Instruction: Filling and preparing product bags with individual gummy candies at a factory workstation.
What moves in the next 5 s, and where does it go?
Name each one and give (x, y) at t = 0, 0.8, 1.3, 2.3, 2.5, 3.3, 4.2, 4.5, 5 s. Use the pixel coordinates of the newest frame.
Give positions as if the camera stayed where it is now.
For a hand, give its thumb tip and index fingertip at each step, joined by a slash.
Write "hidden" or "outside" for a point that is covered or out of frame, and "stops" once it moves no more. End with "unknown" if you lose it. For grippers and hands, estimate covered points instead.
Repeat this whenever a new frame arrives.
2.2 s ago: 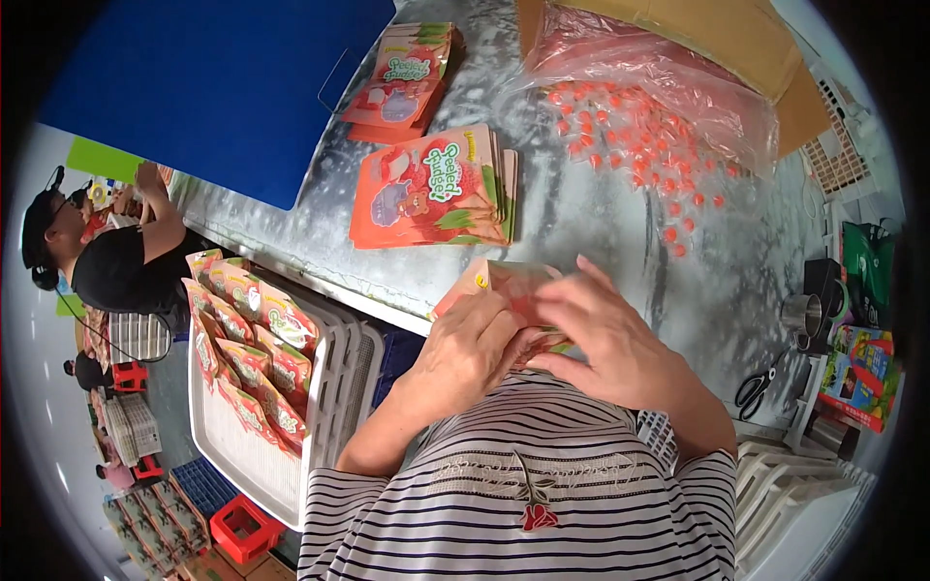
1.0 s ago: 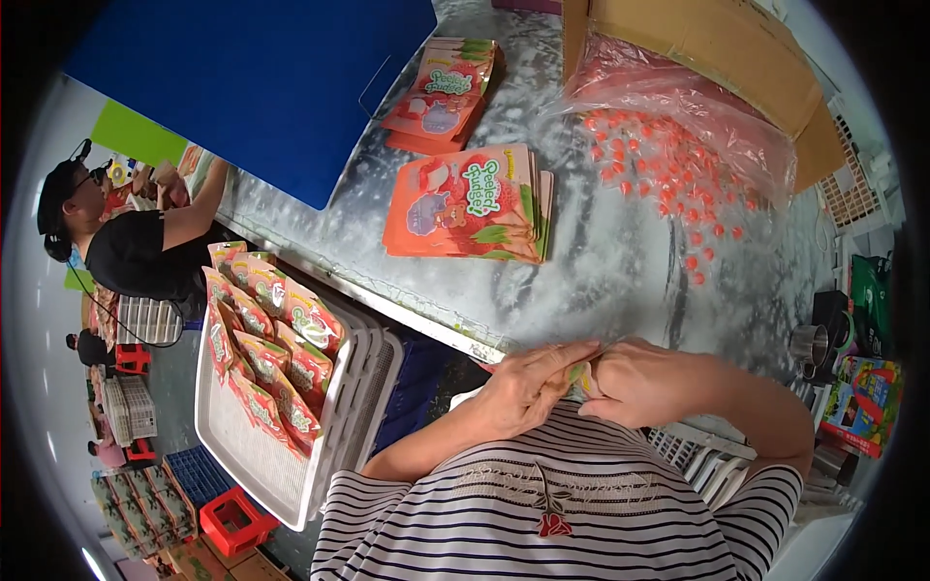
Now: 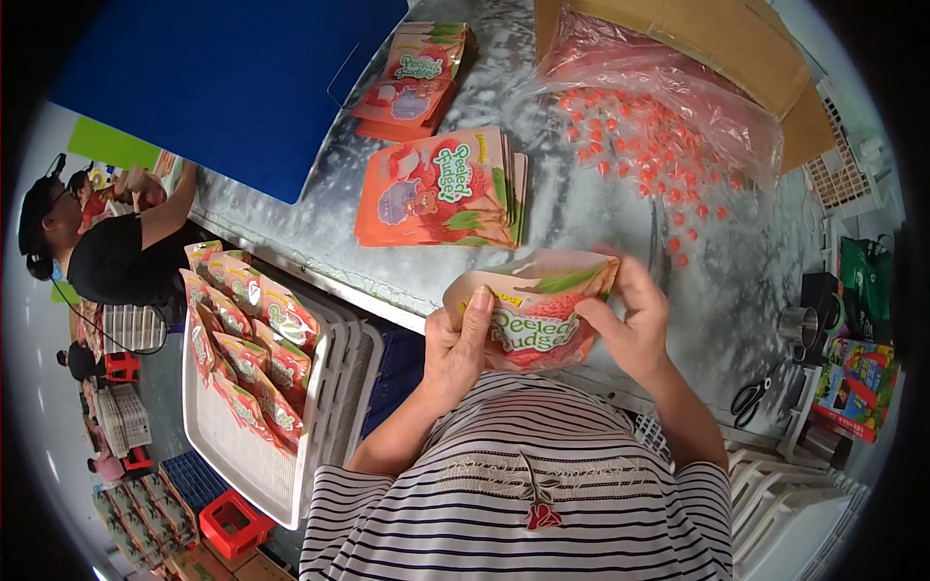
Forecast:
red Peeled Fudge pouch: (532, 317) (540, 328) (547, 336) (218, 354) (171, 351) (202, 301) hidden hidden hidden
red Peeled Fudge pouch: (432, 187) (432, 187) (432, 187) (432, 187) (432, 187) (426, 190) (504, 254) (520, 276) (531, 282)
red Peeled Fudge pouch: hidden hidden hidden hidden hidden hidden (487, 185) (473, 193) (396, 193)
left hand: (480, 295)/(508, 293) (515, 301)/(523, 302) (518, 287)/(531, 314) (248, 343)/(195, 339) (192, 357)/(154, 350) (224, 312)/(207, 296) (502, 294)/(518, 258) (517, 231)/(502, 197) (426, 209)/(406, 183)
right hand: (576, 305)/(604, 254) (558, 305)/(552, 293) (600, 289)/(593, 285) (327, 383)/(290, 360) (404, 315)/(383, 295) (509, 198)/(540, 190) (560, 271)/(562, 279) (564, 297)/(564, 304) (577, 304)/(578, 315)

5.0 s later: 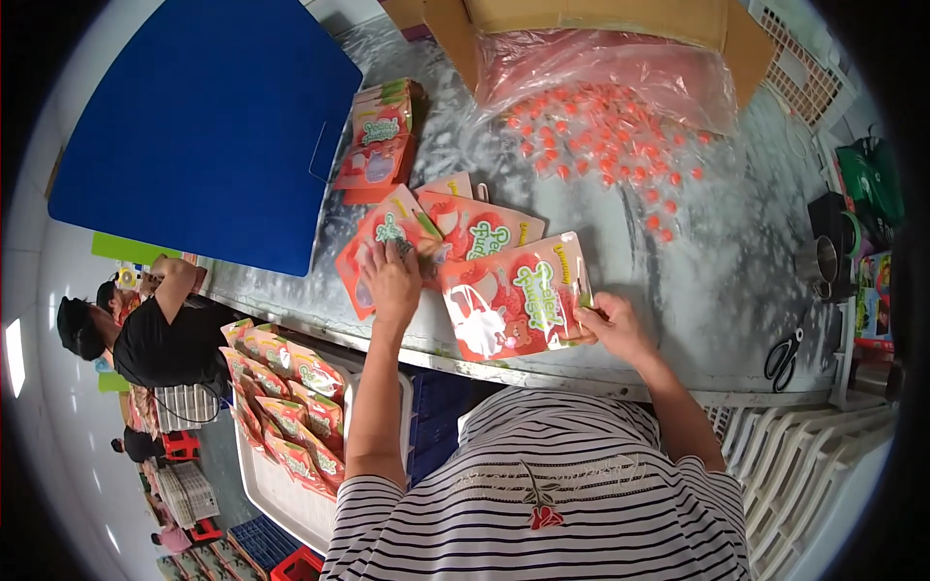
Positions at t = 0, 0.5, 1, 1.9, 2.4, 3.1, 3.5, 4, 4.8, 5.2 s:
red Peeled Fudge pouch: (516, 299) (539, 317) (516, 366) (519, 352) (516, 341) (522, 340) (517, 343) (522, 332) (538, 320) (526, 326)
red Peeled Fudge pouch: (387, 247) (368, 255) stops
stack of flat red pouches: (472, 232) (448, 233) stops
handful of wrapped red gummies: (658, 218) (658, 218) (658, 218) (658, 218) (649, 210) (634, 248) (605, 266) (569, 301) hidden hidden
left hand: (419, 255)/(398, 236) (484, 256)/(467, 225) (520, 377)/(549, 355) (526, 386)/(540, 374) (528, 365)/(531, 356) (539, 366)/(531, 360) (536, 367)/(536, 358) (552, 341)/(551, 328) (574, 355)/(583, 340) (570, 341)/(575, 331)
right hand: (575, 310)/(580, 320) (585, 346)/(585, 348) (556, 372)/(568, 376) (571, 308)/(575, 303) (627, 225)/(632, 192) (636, 250)/(648, 214) (592, 276)/(591, 262) (576, 281)/(577, 294) (567, 261)/(583, 272) (562, 292)/(580, 298)

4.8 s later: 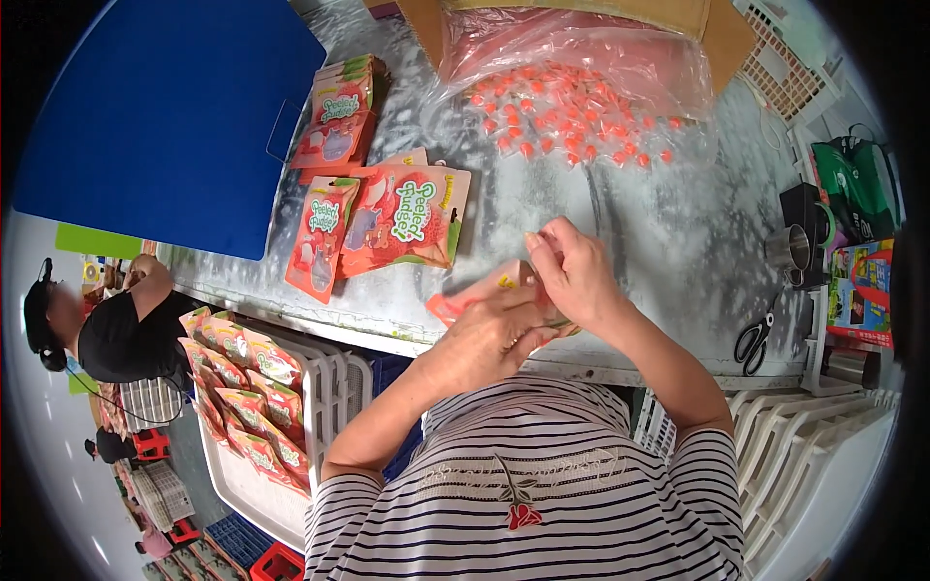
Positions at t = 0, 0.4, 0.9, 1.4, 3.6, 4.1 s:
red Peeled Fudge pouch: (497, 301) (486, 307) (483, 296) (474, 309) (458, 329) (429, 350)
left hand: (536, 337)/(546, 321) (532, 322)/(537, 312) (540, 327)/(546, 317) (549, 316)/(539, 301) (479, 328)/(460, 320) (427, 363)/(419, 349)
right hand: (528, 238)/(544, 251) (523, 271)/(542, 278) (520, 233)/(519, 233) (544, 297)/(530, 260) unknown

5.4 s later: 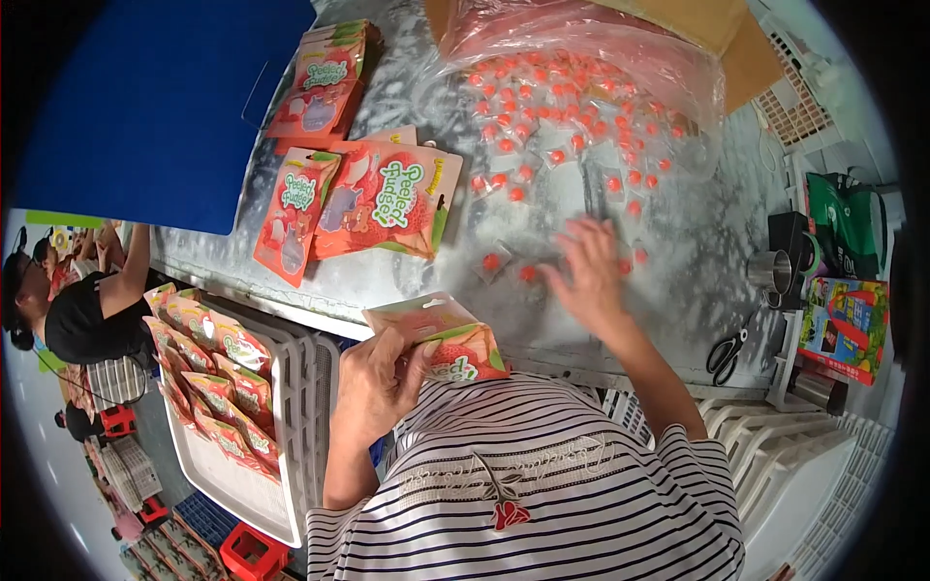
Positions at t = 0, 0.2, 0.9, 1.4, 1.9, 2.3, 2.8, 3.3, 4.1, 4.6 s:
red Peeled Fudge pouch: (440, 344) (443, 343) (443, 344) (463, 342) (480, 320) (482, 321) (493, 308) (482, 325) (453, 323) (454, 326)
handful of wrapped red gummies: (511, 269) (530, 265) (586, 258) (557, 233) (579, 244) (489, 274) (484, 274) hidden hidden hidden
handful of wrapped red gummies: (498, 183) (498, 183) (498, 183) (498, 183) (498, 183) (498, 183) (498, 183) (498, 183) (498, 183) (507, 211)
left hand: (429, 345)/(421, 339) (429, 347)/(419, 341) (431, 345)/(422, 336) (454, 347)/(446, 334) (479, 330)/(461, 324) (507, 335)/(508, 318) (504, 326)/(501, 311) (490, 354)/(484, 338) (452, 351)/(438, 341) (455, 353)/(441, 343)
right hand: (548, 264)/(559, 238) (527, 278)/(530, 262) (554, 247)/(581, 212) (529, 245)/(547, 212) (563, 214)/(557, 213) (473, 266)/(479, 260) (496, 245)/(489, 250) (524, 259)/(519, 262) (531, 178)/(536, 156) (496, 218)/(495, 200)

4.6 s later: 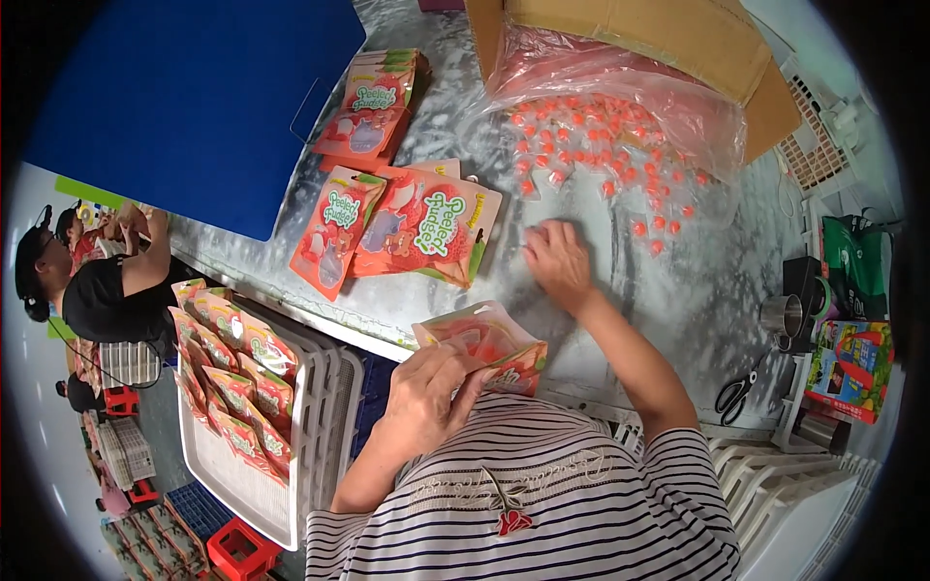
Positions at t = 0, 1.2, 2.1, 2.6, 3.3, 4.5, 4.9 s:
red Peeled Fudge pouch: (487, 350) (493, 343) (493, 349) (480, 344) (516, 361) (504, 357) (497, 348)
handful of wrapped red gummies: (541, 247) (477, 320) hidden hidden hidden hidden hidden
wrapped red gummy: hidden (547, 250) (577, 243) (484, 336) hidden hidden hidden
left hand: (485, 375)/(474, 365) (508, 361)/(503, 352) (488, 385)/(486, 373) (496, 381)/(497, 363) (503, 357)/(528, 340) (479, 346)/(505, 343) (442, 319)/(476, 317)
right hand: (529, 252)/(529, 236) (500, 322)/(479, 286) (572, 249)/(566, 239) (506, 358)/(499, 344) (551, 383)/(540, 340) (526, 375)/(524, 343) (547, 308)/(540, 298)

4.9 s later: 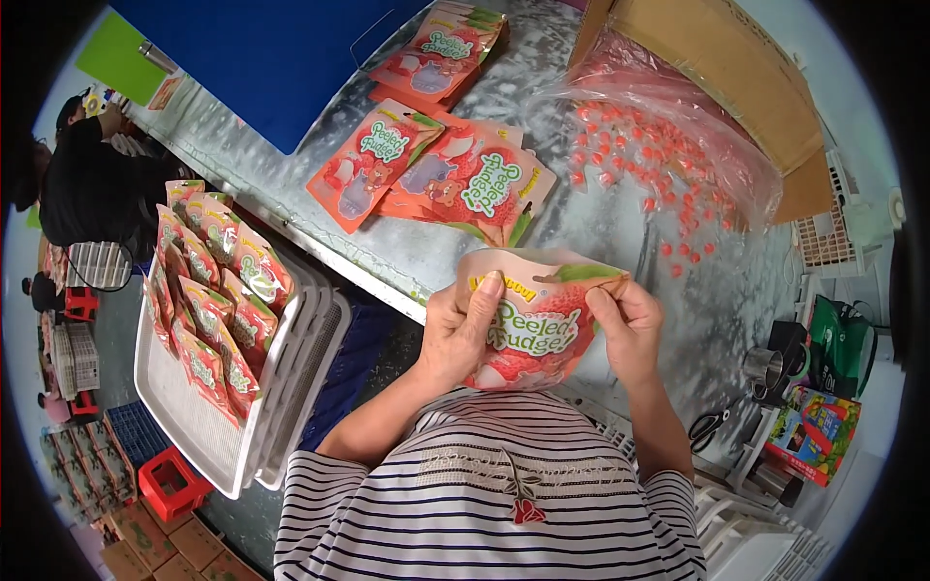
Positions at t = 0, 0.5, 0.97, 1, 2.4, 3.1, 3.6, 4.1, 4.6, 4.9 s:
red Peeled Fudge pouch: (535, 322) (538, 323) (542, 320) (544, 319) (173, 322) hidden hidden hidden hidden hidden
red Peeled Fudge pouch: (373, 163) (373, 163) (373, 163) (373, 163) (373, 163) (373, 157) (480, 252) (513, 319) (509, 297) (501, 318)
left hand: (493, 279)/(520, 287) (505, 288)/(522, 297) (515, 287)/(523, 290) (513, 284)/(522, 289) (210, 337)/(173, 341) (409, 167)/(389, 145) (471, 297)/(494, 261) (503, 246)/(518, 212) (532, 350)/(566, 330) (520, 361)/(542, 340)
right hand: (590, 296)/(583, 284) (561, 302)/(549, 291) (565, 300)/(548, 304) (566, 296)/(549, 301) (488, 297)/(480, 290) (536, 305)/(527, 299) (578, 291)/(536, 295) (576, 335)/(573, 340) (552, 337)/(563, 349) (545, 350)/(545, 360)

